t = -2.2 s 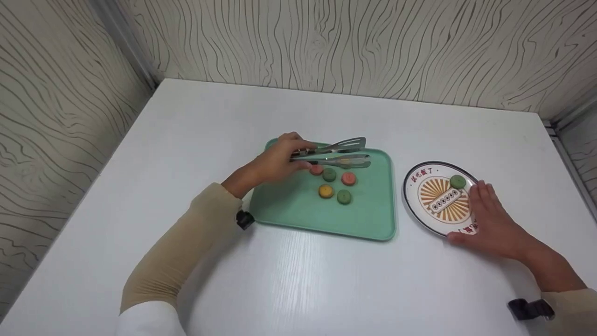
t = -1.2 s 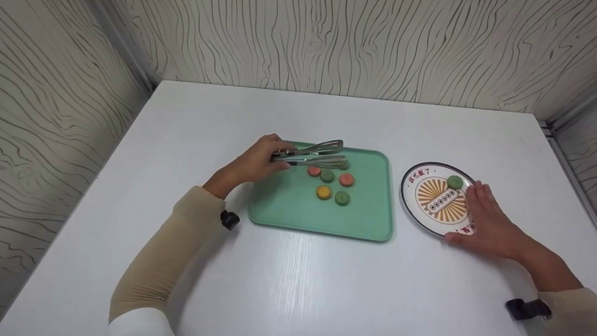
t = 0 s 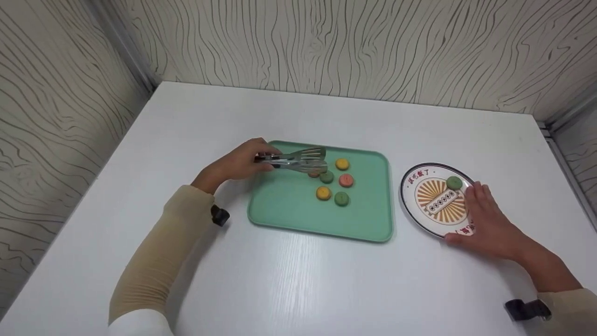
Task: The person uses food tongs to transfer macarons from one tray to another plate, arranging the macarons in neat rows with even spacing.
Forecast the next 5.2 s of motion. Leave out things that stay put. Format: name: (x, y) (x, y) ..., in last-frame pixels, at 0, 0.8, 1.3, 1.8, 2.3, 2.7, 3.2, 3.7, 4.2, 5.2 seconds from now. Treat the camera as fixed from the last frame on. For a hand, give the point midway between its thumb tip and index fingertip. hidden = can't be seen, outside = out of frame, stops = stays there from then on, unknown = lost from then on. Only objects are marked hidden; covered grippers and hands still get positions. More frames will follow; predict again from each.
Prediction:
pink macaron: (314, 172) (314, 172) (314, 172) (315, 170) (316, 170) (316, 168) (316, 168) (317, 165) (318, 163) (325, 161)

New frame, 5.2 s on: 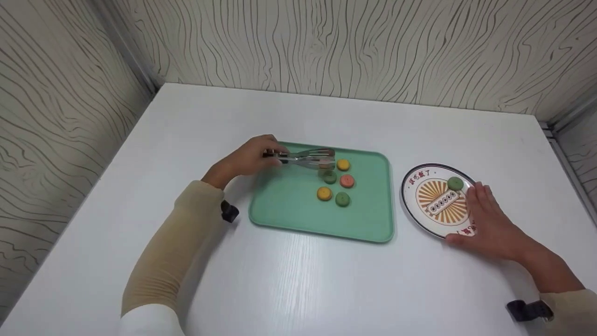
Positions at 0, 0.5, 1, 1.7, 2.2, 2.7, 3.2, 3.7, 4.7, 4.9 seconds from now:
metal food tongs: (298, 157) (306, 157) (314, 156) (324, 156) (333, 156) (344, 156) (353, 156) (363, 157) (381, 157) (385, 157)
pink macaron: (326, 161) (333, 162) (341, 161) (352, 161) (361, 161) (372, 162) (381, 162) (392, 162) (410, 161) (413, 161)
left hand: (293, 167) (300, 165) (307, 164) (317, 164) (326, 164) (336, 165) (345, 165) (355, 165) (370, 164) (374, 165)

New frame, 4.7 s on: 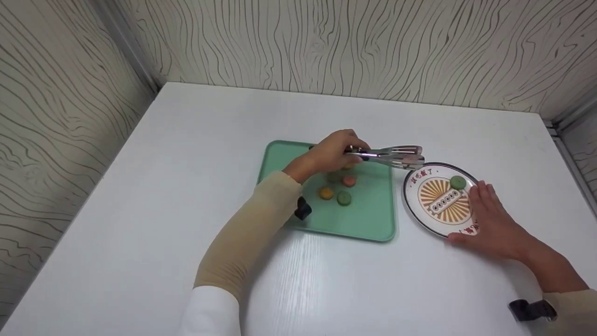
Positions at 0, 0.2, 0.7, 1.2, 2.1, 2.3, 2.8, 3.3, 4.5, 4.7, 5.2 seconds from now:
metal food tongs: (383, 156) (387, 155) (396, 157) (406, 158) (415, 160) (416, 162) (418, 165) (418, 169) stops
pink macaron: (412, 160) (416, 160) (425, 162) (435, 162) (445, 164) (445, 167) (445, 171) (444, 173) (441, 177) stops
left hand: (373, 163) (376, 163) (384, 166) (393, 168) (404, 169) (404, 170) (409, 172) (408, 175) stops

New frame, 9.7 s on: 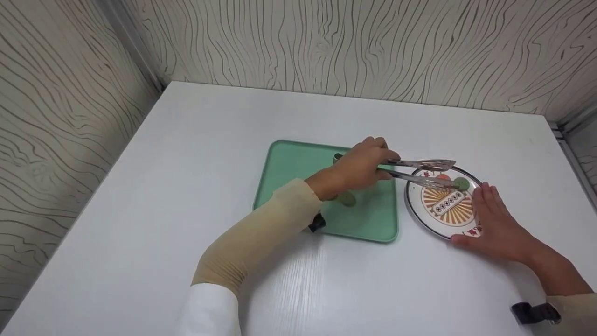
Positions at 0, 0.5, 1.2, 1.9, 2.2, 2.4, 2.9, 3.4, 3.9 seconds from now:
metal food tongs: (410, 169) (393, 165) (380, 159) (369, 161) (362, 162) (358, 164) (343, 167) (329, 169) (321, 172)
left hand: (402, 178) (384, 173) (372, 166) (363, 169) (356, 171) (352, 172) (339, 177) (326, 178) (317, 181)

